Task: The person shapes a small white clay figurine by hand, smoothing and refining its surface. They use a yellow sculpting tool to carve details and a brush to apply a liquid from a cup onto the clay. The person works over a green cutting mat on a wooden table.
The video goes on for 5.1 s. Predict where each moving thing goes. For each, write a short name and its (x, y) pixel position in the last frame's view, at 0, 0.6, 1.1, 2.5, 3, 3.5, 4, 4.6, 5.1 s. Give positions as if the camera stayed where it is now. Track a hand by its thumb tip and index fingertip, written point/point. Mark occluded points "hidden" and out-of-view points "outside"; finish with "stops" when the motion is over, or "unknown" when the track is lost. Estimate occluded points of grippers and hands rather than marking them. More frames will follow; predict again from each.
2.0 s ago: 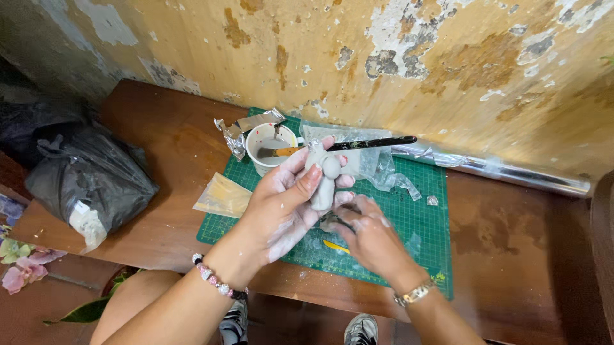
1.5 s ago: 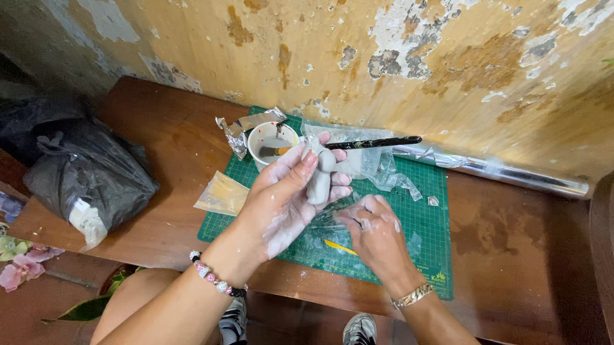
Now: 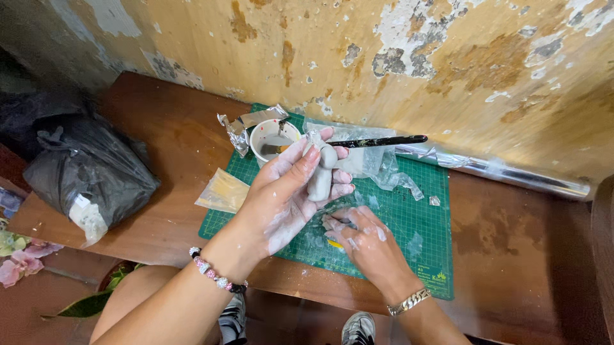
small flat clay lump: hidden hidden hidden (334, 216) (338, 237) stops
left hand: (315, 155)/(331, 133) (315, 154)/(331, 135) (314, 154)/(330, 135) (316, 154)/(331, 135) (313, 154)/(330, 136) (313, 150)/(330, 136) (314, 151)/(331, 135) (313, 150)/(330, 137) (309, 147)/(340, 142)
right hand: (328, 235)/(326, 222) (336, 224)/(343, 215) (341, 222)/(334, 214) (342, 226)/(345, 230) (345, 221)/(345, 214) (379, 224)/(378, 214) (387, 222)/(385, 217) (391, 200)/(395, 180) (396, 189)/(384, 190)

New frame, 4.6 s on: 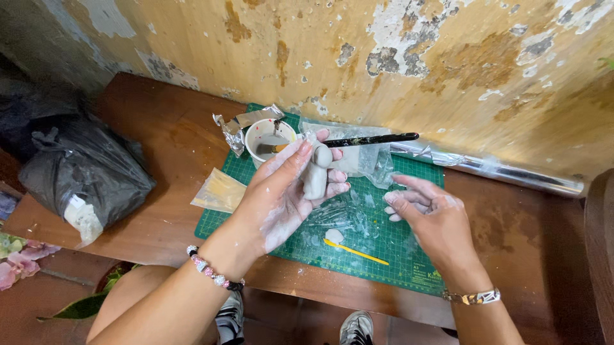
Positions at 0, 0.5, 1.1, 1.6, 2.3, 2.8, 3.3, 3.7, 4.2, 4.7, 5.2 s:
white clay figurine: (317, 170) (321, 175) (316, 184) stops
left hand: (308, 149)/(325, 136) (304, 146)/(336, 141) (296, 142)/(342, 154) (298, 142)/(337, 163) stops
right hand: (387, 198)/(391, 179) (391, 187)/(380, 189) (379, 183)/(377, 188) (375, 190)/(369, 183) (393, 182)/(380, 187) (399, 184)/(384, 172) (395, 179)/(382, 176) (393, 181)/(381, 186) (393, 177)/(387, 180) (385, 187)/(384, 184) (354, 230)/(357, 237)

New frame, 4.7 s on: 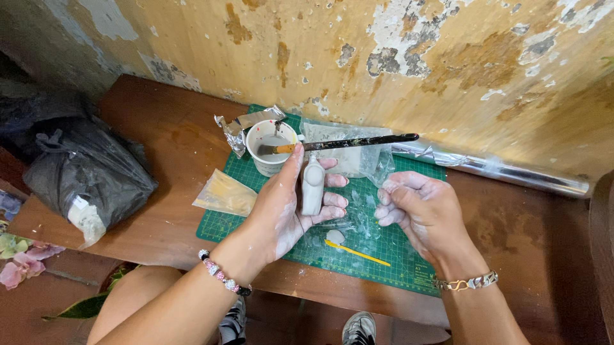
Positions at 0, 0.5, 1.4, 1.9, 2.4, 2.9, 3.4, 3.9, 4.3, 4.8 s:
thin clay strip: hidden hidden (363, 220) (375, 216) hidden hidden hidden hidden hidden hidden
right hand: (386, 187)/(385, 184) (355, 230)/(358, 238) (363, 221)/(352, 216) (380, 221)/(369, 209) (379, 215)/(368, 213) (375, 201)/(373, 198) (392, 247)/(384, 225) (376, 283)/(392, 241) (367, 268)/(384, 223) (369, 306)/(393, 249)

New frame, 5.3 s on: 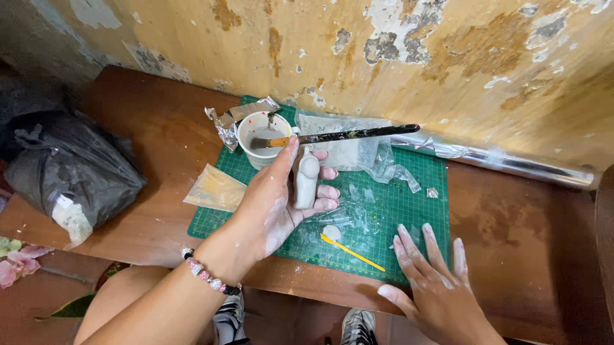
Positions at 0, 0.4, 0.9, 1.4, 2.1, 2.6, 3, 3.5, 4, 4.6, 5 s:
thin clay strip: hidden (394, 248) (393, 241) (395, 238) (396, 240) (395, 243) (393, 243) (390, 236) (387, 226) (387, 232) (379, 226)
right hand: (382, 293)/(396, 242) (383, 298)/(397, 244) (377, 283)/(398, 230) (380, 279)/(400, 226) (382, 279)/(400, 231) (380, 295)/(402, 240) (369, 292)/(398, 239) (364, 282)/(389, 232) (363, 270)/(387, 227) (370, 276)/(387, 235) (361, 273)/(377, 225)

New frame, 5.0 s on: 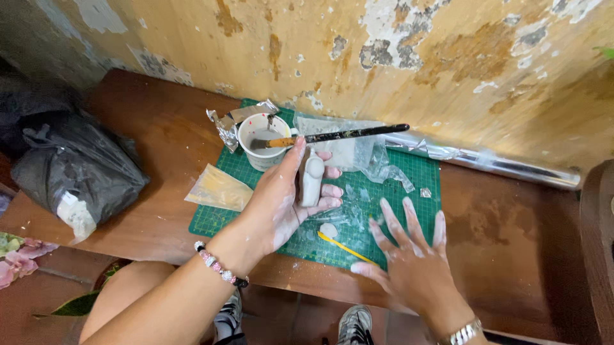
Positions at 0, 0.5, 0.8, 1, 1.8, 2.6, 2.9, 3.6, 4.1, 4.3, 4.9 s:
white clay figurine: (312, 179) (308, 180) (311, 183) (316, 187) (327, 187) (332, 183) (334, 184) (336, 184) (342, 189) stops
thin clay strip: (374, 223) (367, 219) (362, 216) (360, 216) (356, 195) (340, 187) (342, 189) (343, 190) (347, 196) (349, 199) (353, 196)
left hand: (300, 138)/(329, 157) (296, 138)/(327, 157) (300, 141)/(331, 161) (305, 145)/(335, 166) (312, 160)/(331, 164) (330, 179)/(335, 152) (332, 180)/(337, 154) (334, 181)/(342, 148) (340, 186)/(356, 154) (341, 191)/(361, 158) (332, 187)/(360, 170)
right hand: (357, 269)/(372, 223) (377, 248)/(382, 216) (369, 227)/(370, 210) (365, 220)/(364, 213) (367, 197)/(361, 197) (345, 194)/(347, 191) (343, 195)/(354, 188) (351, 200)/(361, 193) (357, 200)/(377, 188) (359, 202)/(379, 190) (370, 201)/(380, 194)

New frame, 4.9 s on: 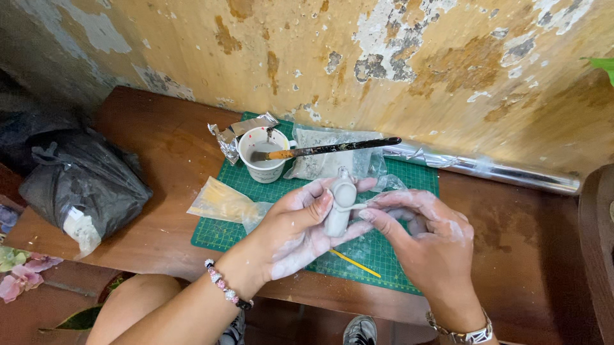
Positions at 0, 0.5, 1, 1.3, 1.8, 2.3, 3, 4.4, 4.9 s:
white clay figurine: (341, 204) (344, 205) (347, 208) (347, 209) (348, 212) (340, 201) (334, 193) (284, 206) (274, 208)
left hand: (329, 199)/(356, 181) (331, 198)/(354, 176) (336, 208)/(361, 180) (338, 207)/(360, 182) (343, 212)/(362, 185) (332, 193)/(347, 178) (328, 190)/(354, 182) (289, 190)/(290, 190) (257, 173)/(284, 190)
right hand: (368, 211)/(377, 204) (365, 210)/(377, 202) (362, 213)/(374, 209) (368, 214)/(373, 212) (367, 211)/(374, 208) (380, 201)/(388, 195) (324, 239)/(327, 233) (324, 194)/(322, 181) (305, 157)/(306, 157)

